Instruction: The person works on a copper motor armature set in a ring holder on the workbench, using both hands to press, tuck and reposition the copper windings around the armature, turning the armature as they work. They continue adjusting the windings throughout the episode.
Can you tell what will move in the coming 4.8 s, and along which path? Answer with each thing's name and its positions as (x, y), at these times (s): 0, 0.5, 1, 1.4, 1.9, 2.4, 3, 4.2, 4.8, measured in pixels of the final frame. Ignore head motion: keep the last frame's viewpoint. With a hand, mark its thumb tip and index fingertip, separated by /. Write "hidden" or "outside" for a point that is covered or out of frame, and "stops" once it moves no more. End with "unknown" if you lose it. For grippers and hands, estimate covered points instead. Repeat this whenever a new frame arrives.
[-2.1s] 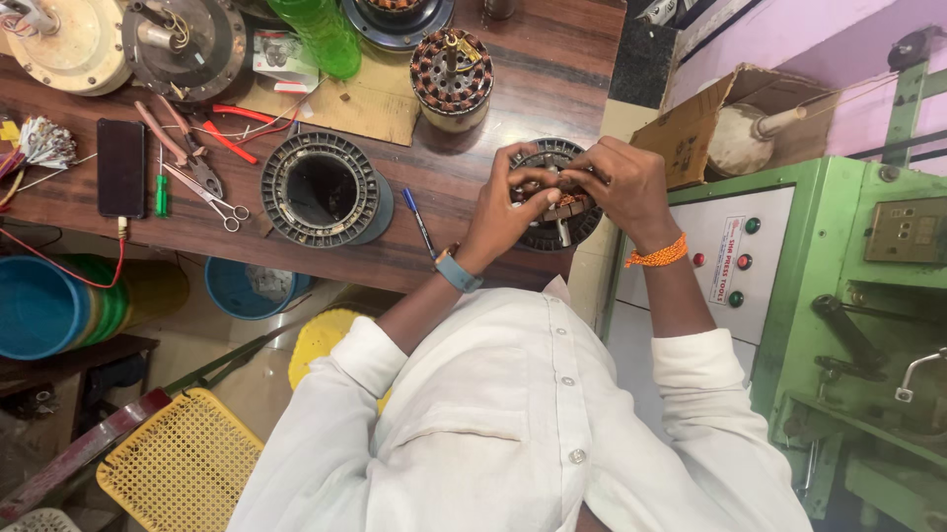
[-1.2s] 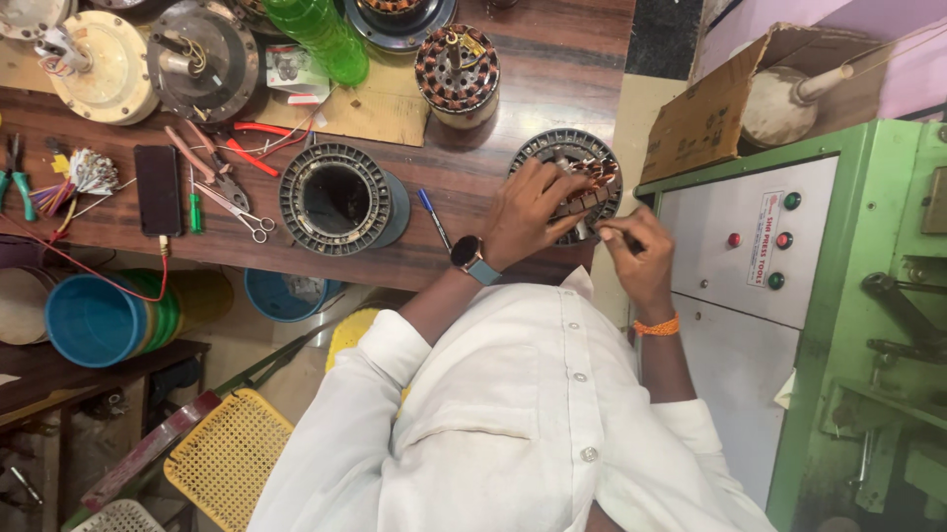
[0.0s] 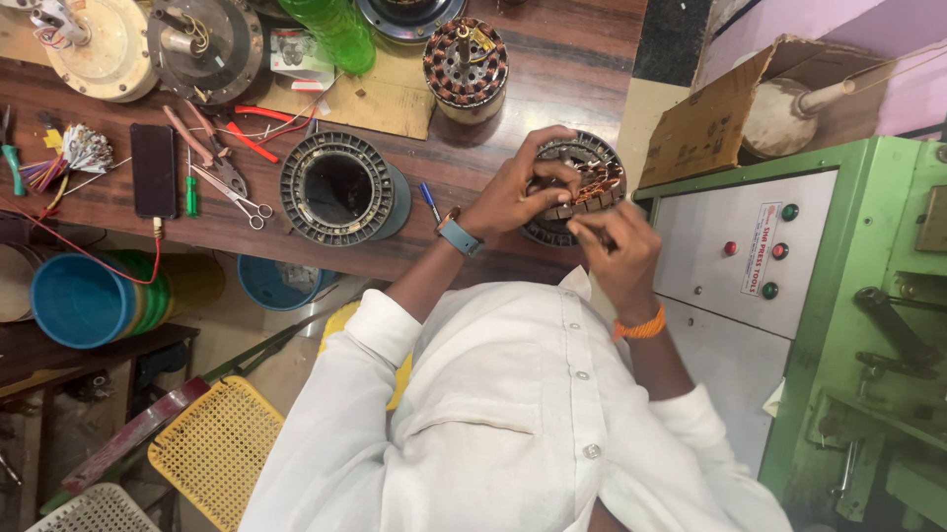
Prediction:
left hand: (567, 198)/(570, 130) (560, 223)/(571, 157) (598, 213)/(590, 190) (601, 215)/(576, 171) (575, 195)/(573, 114) (564, 205)/(593, 160) (584, 217)/(578, 190) (576, 205)/(593, 164) (579, 219)/(578, 188)
right hand: (571, 225)/(582, 222) (585, 231)/(588, 229) (620, 194)/(629, 189) (585, 172)/(599, 166) (579, 185)/(594, 181) (587, 230)/(592, 236) (623, 198)/(631, 189) (590, 235)/(593, 240) (623, 193)/(632, 188)

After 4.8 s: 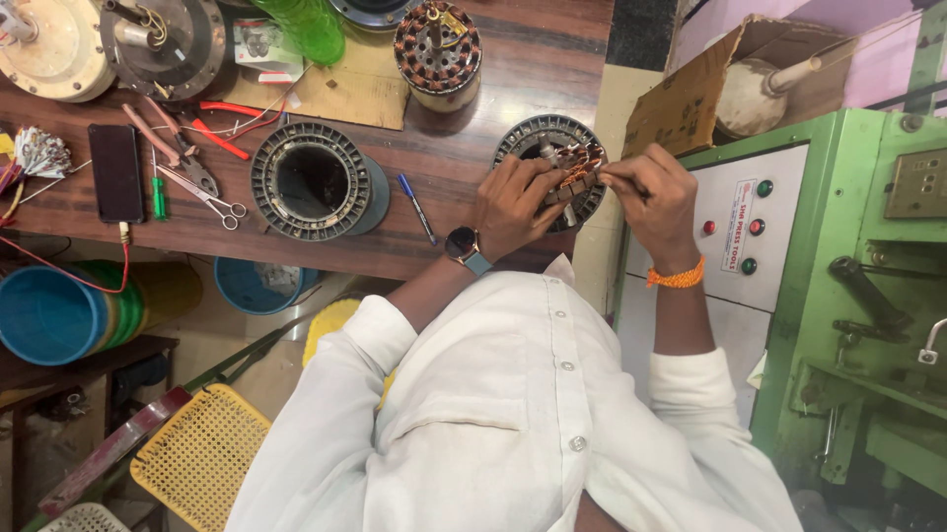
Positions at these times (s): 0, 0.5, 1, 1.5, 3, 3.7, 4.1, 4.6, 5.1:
left hand: (560, 202)/(558, 171) (565, 181)/(559, 162) (556, 183)/(555, 112) (547, 199)/(545, 152) (577, 199)/(564, 175) (578, 200)/(564, 167) (569, 174)/(550, 110) (557, 209)/(558, 136) (572, 201)/(564, 172)
right hand: (602, 174)/(611, 168) (565, 147)/(573, 141) (571, 188)/(583, 186) (554, 220)/(560, 218) (592, 171)/(603, 164) (565, 148)/(569, 139) (565, 142)/(575, 138) (571, 224)/(577, 226) (601, 182)/(607, 176)

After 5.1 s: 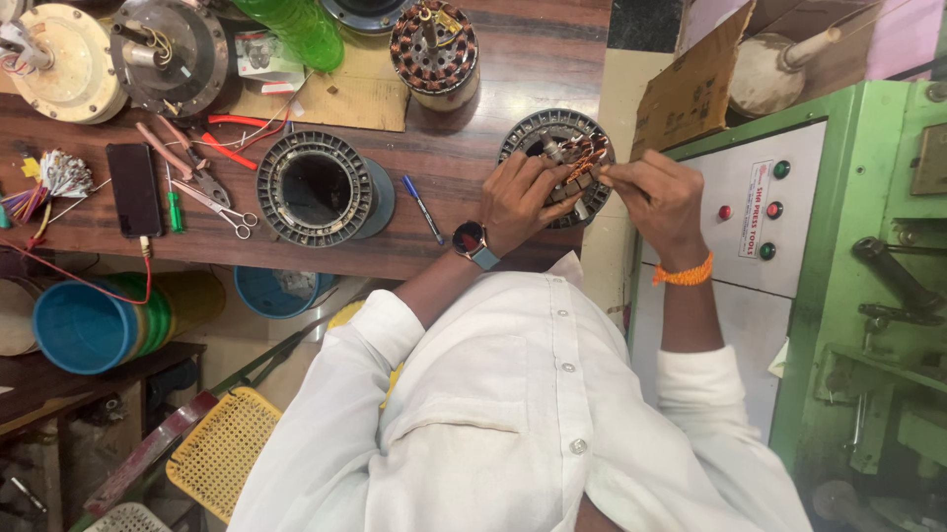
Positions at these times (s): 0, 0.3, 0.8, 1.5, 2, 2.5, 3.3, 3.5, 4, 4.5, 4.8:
left hand: (576, 195)/(566, 166) (578, 190)/(565, 165) (567, 168)/(529, 98) (561, 190)/(567, 136) (577, 196)/(576, 165) (584, 184)/(573, 163) (582, 186)/(570, 168) (583, 185)/(570, 168) (576, 164)/(547, 103) (562, 176)/(561, 111) (564, 180)/(578, 151)
right hand: (605, 174)/(610, 168) (584, 157)/(590, 149) (564, 155)/(568, 147) (583, 213)/(582, 214) (616, 184)/(625, 184) (588, 146)/(595, 140) (613, 151)/(621, 147) (594, 153)/(600, 146) (568, 144)/(584, 137) (578, 210)/(589, 212) (583, 214)/(589, 221)

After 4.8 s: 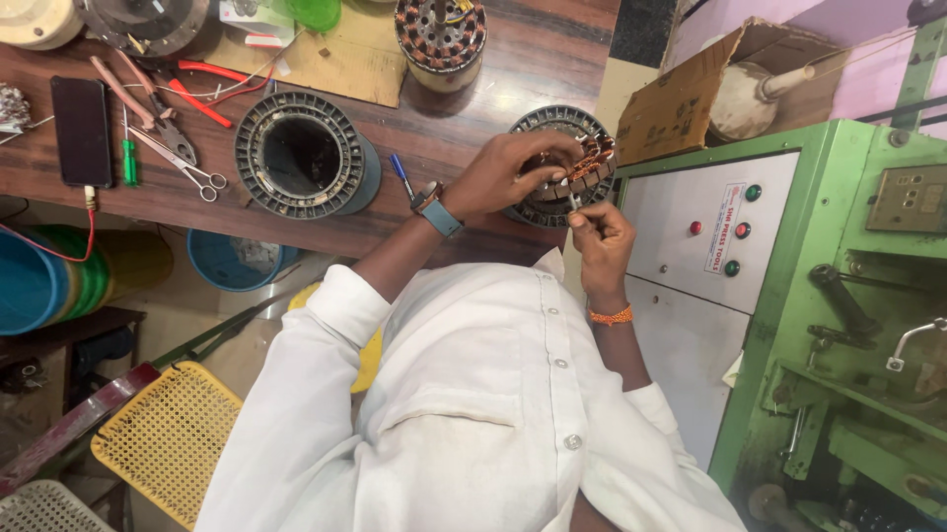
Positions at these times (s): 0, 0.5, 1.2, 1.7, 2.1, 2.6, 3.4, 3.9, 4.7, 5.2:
left hand: (561, 178)/(578, 150) (569, 172)/(583, 159) (579, 191)/(578, 160) (583, 194)/(575, 165) (575, 178)/(568, 86) (554, 179)/(576, 140) (574, 189)/(572, 161) (581, 188)/(574, 162) (582, 201)/(575, 164) (576, 165)/(564, 75)
right hand: (572, 214)/(576, 222) (582, 222)/(568, 227) (616, 172)/(620, 165) (581, 144)/(592, 141) (570, 150)/(580, 148) (583, 214)/(585, 222) (612, 161)/(620, 152) (630, 162)/(637, 155) (583, 146)/(586, 137) (580, 157)/(593, 155)

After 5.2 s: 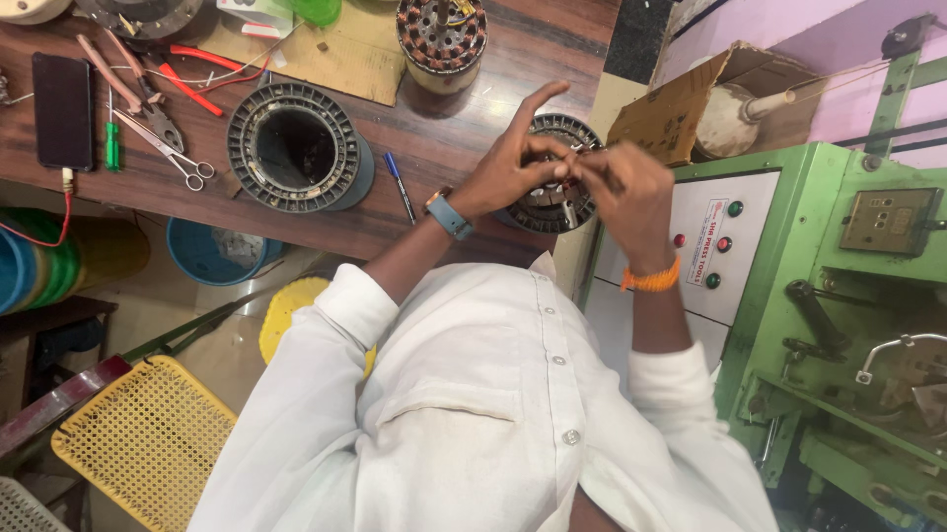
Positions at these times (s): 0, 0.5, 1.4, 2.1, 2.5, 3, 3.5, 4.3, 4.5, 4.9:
left hand: (570, 172)/(562, 84) (555, 195)/(558, 142) (576, 197)/(575, 170) (571, 200)/(578, 182) (576, 196)/(580, 186) (575, 174)/(539, 87) (554, 187)/(581, 136) (575, 196)/(563, 175) (580, 194)/(564, 173) (571, 177)/(553, 129)
right hand: (574, 164)/(587, 163) (559, 222)/(564, 224) (605, 166)/(610, 161) (610, 208)/(616, 210) (605, 172)/(615, 174) (576, 145)/(583, 143) (567, 218)/(573, 221) (597, 172)/(612, 173) (590, 161)/(607, 159) (575, 155)/(594, 152)

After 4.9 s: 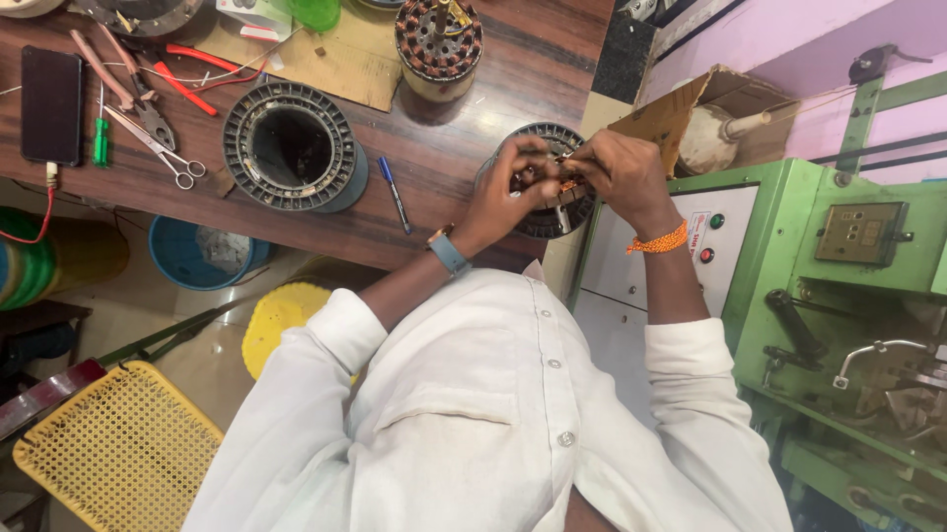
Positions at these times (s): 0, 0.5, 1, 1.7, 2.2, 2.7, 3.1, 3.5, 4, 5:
copper-wound motor armature: (553, 183) (553, 187) (556, 183) (562, 182) (556, 185) (537, 192) stops
left hand: (562, 184)/(545, 137) (562, 191)/(554, 96) (559, 188)/(564, 103) (544, 211)/(555, 160) (551, 211)/(558, 180) (532, 215)/(542, 183) (537, 212)/(538, 156) (538, 189)/(544, 105) (527, 195)/(572, 144) (557, 209)/(554, 178)
right hand: (566, 162)/(584, 160) (559, 161)/(571, 164) (557, 179)/(571, 179) (550, 227)/(551, 232) (598, 217)/(604, 213) (563, 184)/(570, 177) (554, 168)/(559, 161) (548, 164)/(559, 163) (530, 231)/(534, 237) (573, 173)/(574, 169)

